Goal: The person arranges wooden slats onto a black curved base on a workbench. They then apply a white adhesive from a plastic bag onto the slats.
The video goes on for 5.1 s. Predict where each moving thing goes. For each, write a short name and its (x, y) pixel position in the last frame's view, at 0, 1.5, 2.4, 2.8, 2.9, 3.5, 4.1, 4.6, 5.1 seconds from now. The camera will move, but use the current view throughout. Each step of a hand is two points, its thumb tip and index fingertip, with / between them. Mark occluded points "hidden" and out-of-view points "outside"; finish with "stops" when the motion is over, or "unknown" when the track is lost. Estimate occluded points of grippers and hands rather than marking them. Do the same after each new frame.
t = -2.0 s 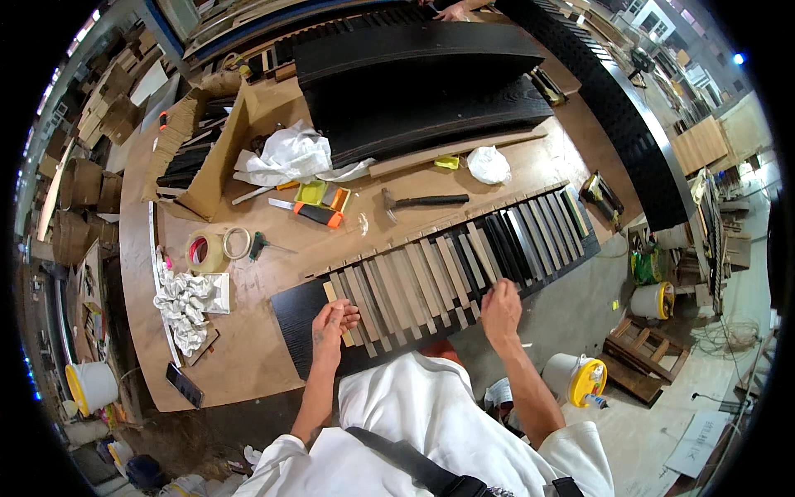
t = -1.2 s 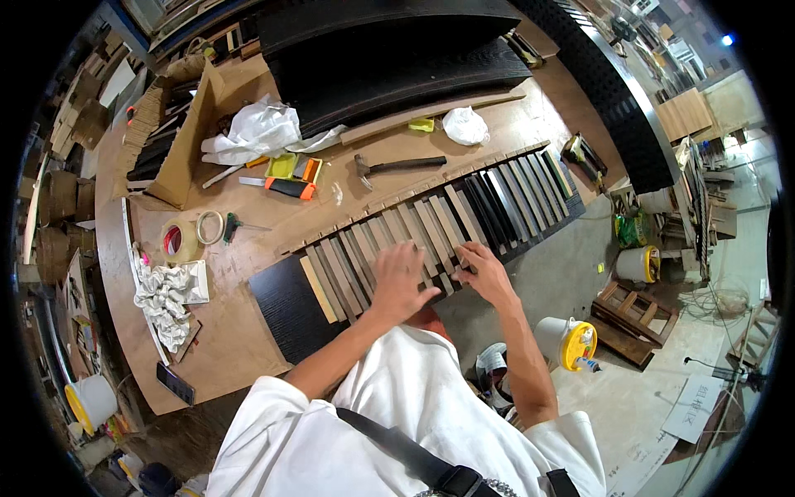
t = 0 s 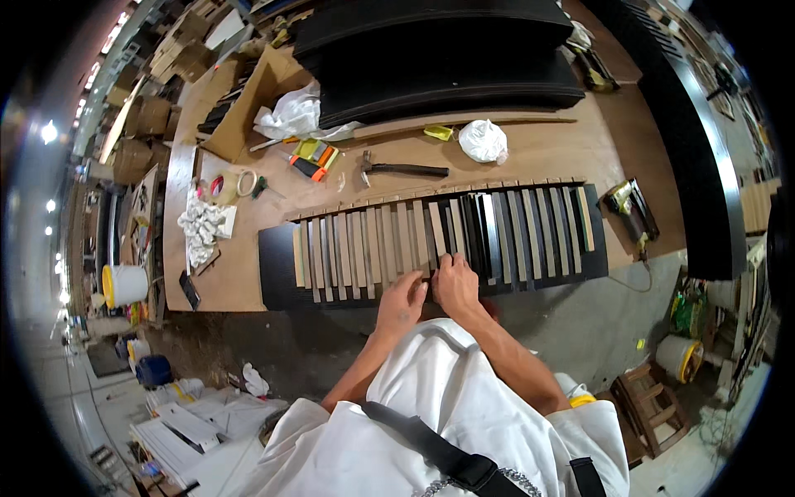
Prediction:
left hand: (424, 286)/(419, 272) (505, 262)/(492, 268) (488, 246)/(468, 228) (490, 243)/(475, 242) (495, 244)/(476, 243) (511, 243)/(496, 239) (490, 246)/(474, 255) (511, 248)/(497, 249) (505, 252)/(486, 258)
right hand: (440, 272)/(447, 264) (579, 257)/(581, 254) (567, 270)/(569, 261) (567, 260)/(569, 254) (567, 254)/(569, 247) (553, 267)/(556, 257) (548, 244)/(552, 235) (538, 268)/(543, 259) (543, 263)/(547, 253)

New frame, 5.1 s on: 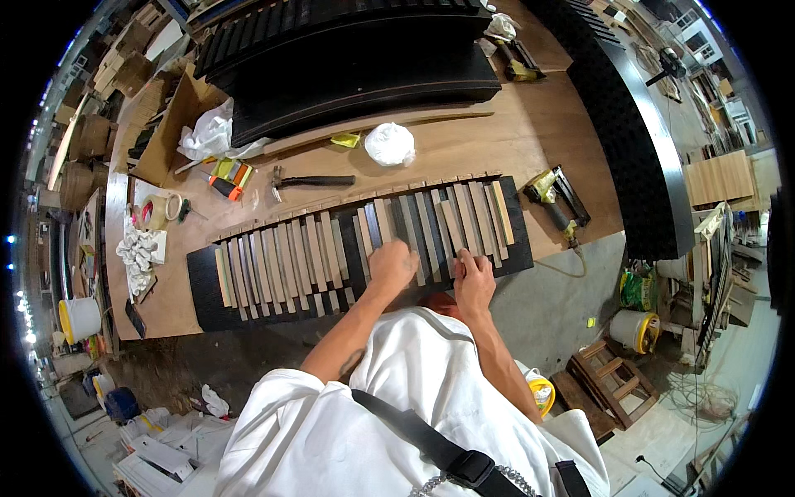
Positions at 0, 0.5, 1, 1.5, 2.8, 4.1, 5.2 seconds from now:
left hand: (418, 254)/(400, 261) (395, 254)/(371, 249) (401, 264)/(382, 261) (394, 266)/(380, 266) (388, 255)/(370, 254) (371, 267)/(364, 268) (327, 290)/(319, 299)
right hand: (459, 261)/(462, 251) (456, 253)/(459, 247) (455, 250)/(460, 247) (410, 260)/(421, 247) (428, 240)/(430, 230) (394, 251)/(396, 240) (429, 261)/(434, 253)

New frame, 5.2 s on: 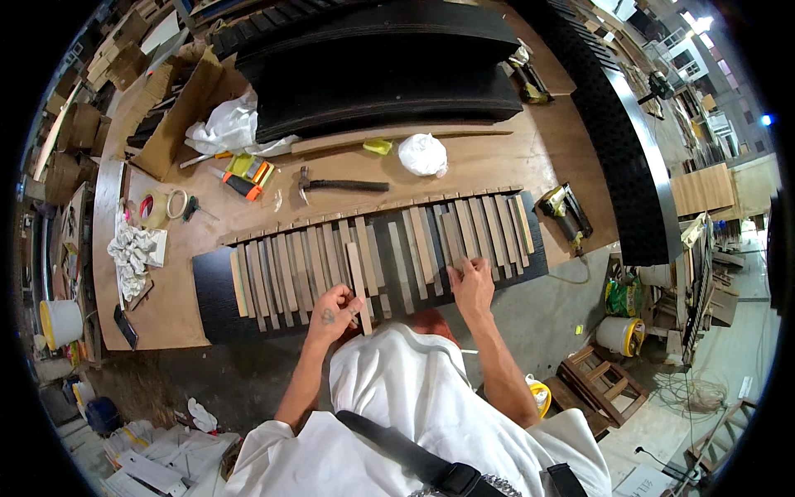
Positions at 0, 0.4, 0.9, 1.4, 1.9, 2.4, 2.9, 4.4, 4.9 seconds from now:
short wooden slat: (358, 286) (410, 275) (439, 247) (433, 241) hidden hidden hidden hidden hidden
left hand: (362, 297)/(352, 306) (411, 288)/(403, 291) (439, 273)/(436, 272) (326, 284)/(333, 284) (156, 180)/(164, 185) (156, 141)/(155, 147) (139, 139)/(136, 143) (336, 305)/(342, 308) (278, 299)/(288, 302)
right hand: (458, 268)/(462, 261) (452, 260)/(458, 257) (445, 284)/(450, 269) (438, 272)/(440, 262) (468, 271)/(464, 266) (471, 273)/(471, 276) (451, 271)/(455, 258) (409, 276)/(411, 267) (433, 285)/(458, 274)

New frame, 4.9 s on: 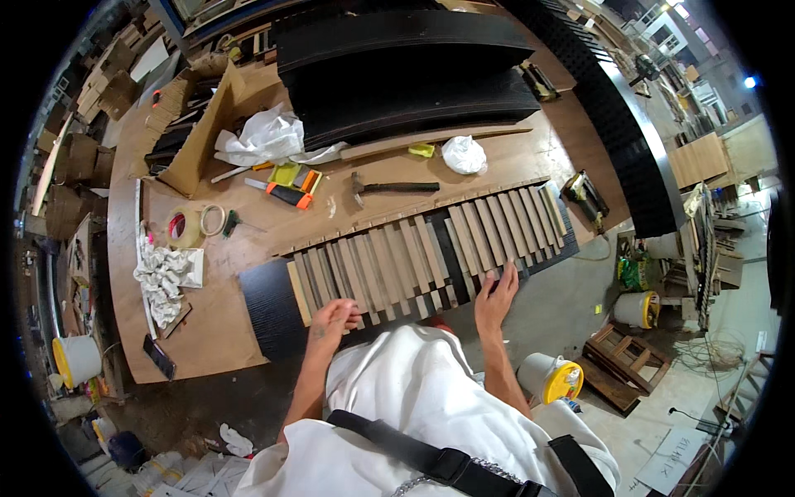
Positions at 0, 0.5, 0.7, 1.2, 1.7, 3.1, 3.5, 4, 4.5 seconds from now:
long wooden strip: (439, 137) (439, 137) (439, 137) (439, 137) (439, 137) (439, 137) (429, 135) (445, 128) (456, 124)
left hand: (348, 304)/(355, 306) (357, 291)/(366, 298) (368, 293)/(373, 303) (378, 433)/(376, 431) (392, 395)/(391, 392) (361, 340)/(369, 339) (363, 360)/(370, 356) (396, 349)/(399, 343) (395, 337)/(401, 332)
right hand: (490, 272)/(511, 259) (509, 247)/(528, 243) (539, 237)/(554, 238) (566, 237)/(570, 234) (405, 183)/(404, 174) (419, 127)/(416, 136) (416, 128)/(414, 140) (427, 127)/(420, 132) (438, 120)/(434, 124)

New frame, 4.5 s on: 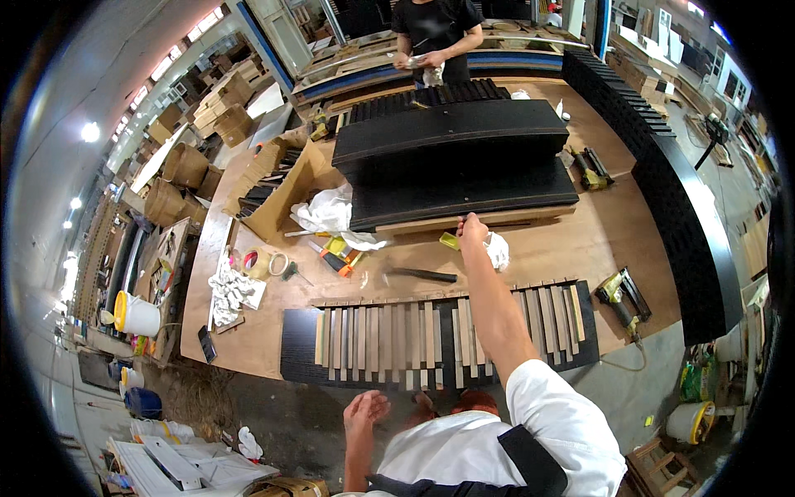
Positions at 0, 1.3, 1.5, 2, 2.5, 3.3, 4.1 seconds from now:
long wooden strip: (476, 220) (428, 383) (426, 386) (429, 377) (426, 380) (449, 379) (463, 377)
left hand: (365, 396)/(376, 395) (342, 379)/(330, 383) (340, 383)/(314, 380) (336, 376)/(322, 376) (331, 378)/(316, 378) (345, 380)/(331, 381) (359, 380)/(345, 380)
right hand: (465, 214)/(460, 218) (513, 372)/(507, 380) (509, 376)/(505, 389) (536, 366)/(555, 360) (537, 373)/(552, 357) (550, 369)/(570, 357) (566, 361)/(580, 351)

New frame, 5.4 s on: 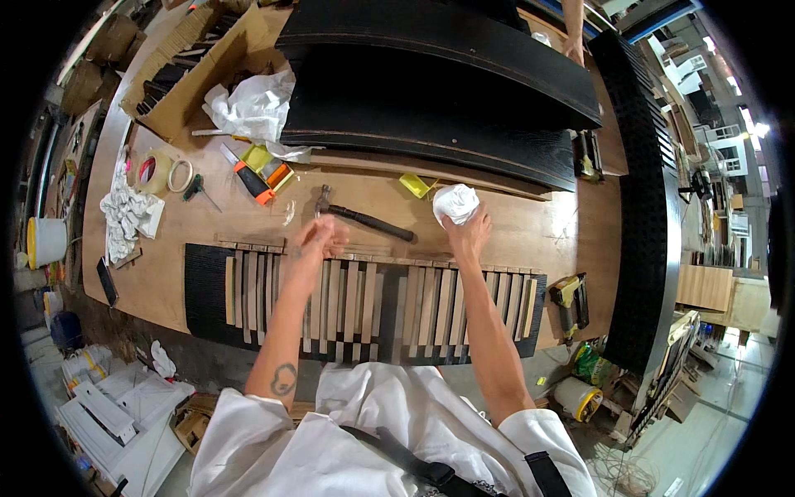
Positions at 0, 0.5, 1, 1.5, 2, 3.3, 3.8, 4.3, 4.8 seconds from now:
white plastic bag of glue: (456, 204) (517, 353) (560, 406) (609, 479) (573, 462) (251, 494) (146, 473) (105, 416) (111, 333)
left hand: (331, 221)/(336, 218) (496, 353)/(484, 315) (504, 422)/(526, 405) (494, 463)/(493, 446) (495, 467)/(508, 455) (261, 492)/(235, 433) (178, 460)/(161, 433) (139, 413)/(125, 387) (129, 342)/(129, 320)
right hand: (451, 216)/(480, 205) (543, 362)/(524, 296) (542, 428)/(533, 374) (596, 472)/(608, 399) (576, 450)/(579, 402) (279, 496)/(258, 456) (148, 452)/(143, 444) (112, 395)/(112, 391) (130, 312)/(136, 311)

